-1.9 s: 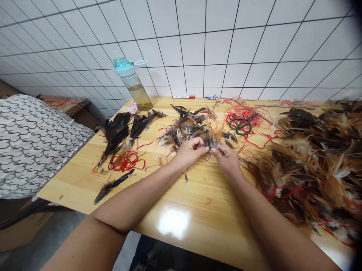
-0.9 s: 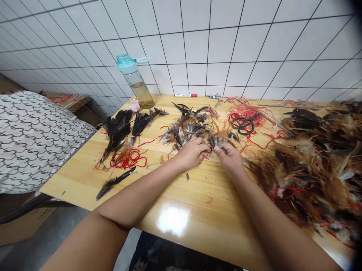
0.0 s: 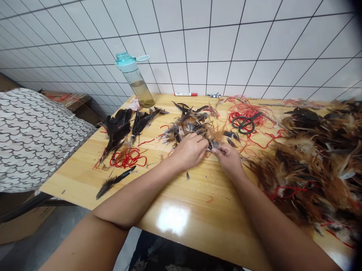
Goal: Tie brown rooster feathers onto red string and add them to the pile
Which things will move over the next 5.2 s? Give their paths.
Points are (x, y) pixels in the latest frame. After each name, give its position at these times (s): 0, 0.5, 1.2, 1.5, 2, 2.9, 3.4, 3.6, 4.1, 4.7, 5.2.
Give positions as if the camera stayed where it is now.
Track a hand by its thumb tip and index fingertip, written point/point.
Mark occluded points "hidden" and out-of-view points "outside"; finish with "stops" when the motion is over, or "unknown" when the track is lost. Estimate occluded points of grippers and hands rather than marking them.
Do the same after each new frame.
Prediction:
small bundle of brown feathers: (215, 141) (215, 141) (216, 141) (214, 141) (213, 140) (208, 139) stops
left hand: (207, 147)/(205, 150) (208, 149)/(205, 151) (210, 147)/(210, 151) (211, 149)/(209, 156) (212, 147)/(206, 152) (213, 143)/(207, 147) (215, 148)/(214, 149) (215, 149)/(214, 150) (217, 149)/(213, 150) (212, 149)/(211, 151) (212, 149)/(211, 149)

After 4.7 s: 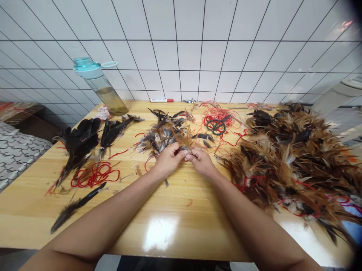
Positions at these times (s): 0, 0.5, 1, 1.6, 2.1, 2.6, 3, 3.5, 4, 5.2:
small bundle of brown feathers: (185, 142) (185, 143) (185, 141) (195, 139) (196, 137) (195, 138) (194, 138) stops
left hand: (188, 151)/(187, 154) (188, 152)/(188, 152) (189, 152)/(188, 153) (161, 134)/(162, 135) (162, 142)/(161, 144) (152, 136)/(150, 139) (151, 138)/(159, 137) (154, 132)/(154, 132) (182, 146)/(177, 147) (166, 137)/(169, 135)
right hand: (186, 156)/(188, 162) (186, 156)/(189, 161) (187, 155)/(188, 160) (191, 147)/(192, 152) (192, 146)/(192, 151) (192, 147)/(192, 152) (190, 148)/(191, 153) (190, 149)/(191, 153) stops

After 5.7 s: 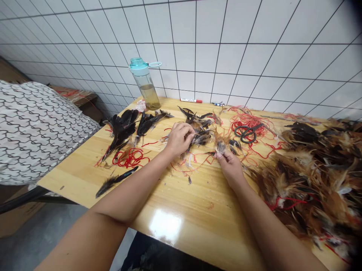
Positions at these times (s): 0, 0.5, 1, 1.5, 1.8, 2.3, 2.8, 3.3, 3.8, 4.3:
small bundle of brown feathers: (221, 142) (220, 145) (215, 148) (216, 148) (218, 147) (223, 143) (225, 144) (224, 142) (219, 147) (216, 145)
left hand: (193, 134)/(194, 135) (208, 151)/(208, 154) (209, 155)/(209, 157) (212, 155)/(210, 158) (203, 150)/(210, 144) (200, 143)/(203, 143) (207, 154)/(207, 153) (199, 140)/(202, 137) (215, 155)/(212, 160) (213, 154)/(209, 159)

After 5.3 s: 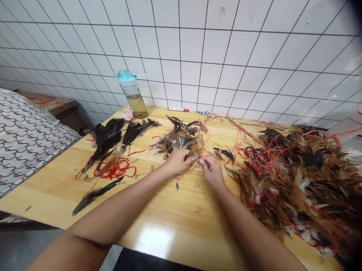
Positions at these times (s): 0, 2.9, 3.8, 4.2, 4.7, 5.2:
small bundle of brown feathers: (195, 150) (191, 145) (182, 150) (188, 145) (128, 126) (149, 143)
thin red tying string: (203, 157) (206, 169) (195, 171) (196, 171) (173, 161) (178, 166)
left hand: (193, 159)/(187, 163) (188, 151)/(184, 155) (177, 157)/(168, 160) (186, 152)/(179, 156) (133, 134)/(134, 136) (150, 152)/(151, 155)
right hand: (201, 160)/(198, 164) (288, 172)/(295, 174) (208, 169)/(206, 169) (200, 170)/(200, 167) (197, 172)/(197, 173) (197, 169)/(196, 169)

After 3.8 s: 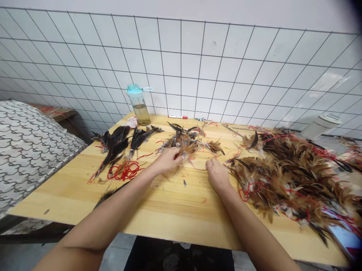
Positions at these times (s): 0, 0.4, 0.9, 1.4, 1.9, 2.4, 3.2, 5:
small bundle of brown feathers: (187, 151) (193, 146) (144, 132) (162, 145) (193, 153) (193, 157) (190, 158) (197, 153)
thin red tying string: (199, 169) (200, 168) (180, 160) (185, 165) hidden hidden hidden hidden
left hand: (183, 157)/(176, 160) (192, 152)/(186, 156) (149, 139)/(148, 140) (164, 153)/(163, 155) (196, 161)/(194, 164) (198, 165)/(197, 166) (196, 167)/(193, 168) unknown
right hand: (209, 167)/(207, 167) (203, 168)/(202, 166) (200, 171)/(199, 171) (200, 167)/(199, 168) (193, 162)/(193, 167) (193, 167)/(191, 170) (192, 168)/(192, 172) (198, 162)/(199, 170)

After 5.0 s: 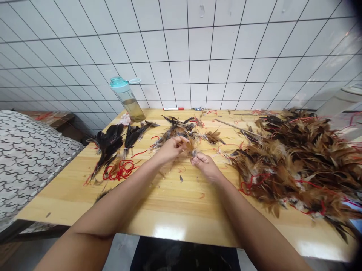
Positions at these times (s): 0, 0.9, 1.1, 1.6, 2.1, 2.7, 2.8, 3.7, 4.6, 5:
small bundle of brown feathers: (191, 147) (203, 140) (198, 142) (209, 138) (191, 146) (200, 141) (201, 140) hidden (188, 147) (183, 150)
right hand: (192, 157)/(195, 165) (201, 150)/(202, 159) (197, 152)/(199, 163) (205, 146)/(206, 156) (193, 155)/(195, 165) (201, 151)/(203, 162) (203, 149)/(204, 161) unknown

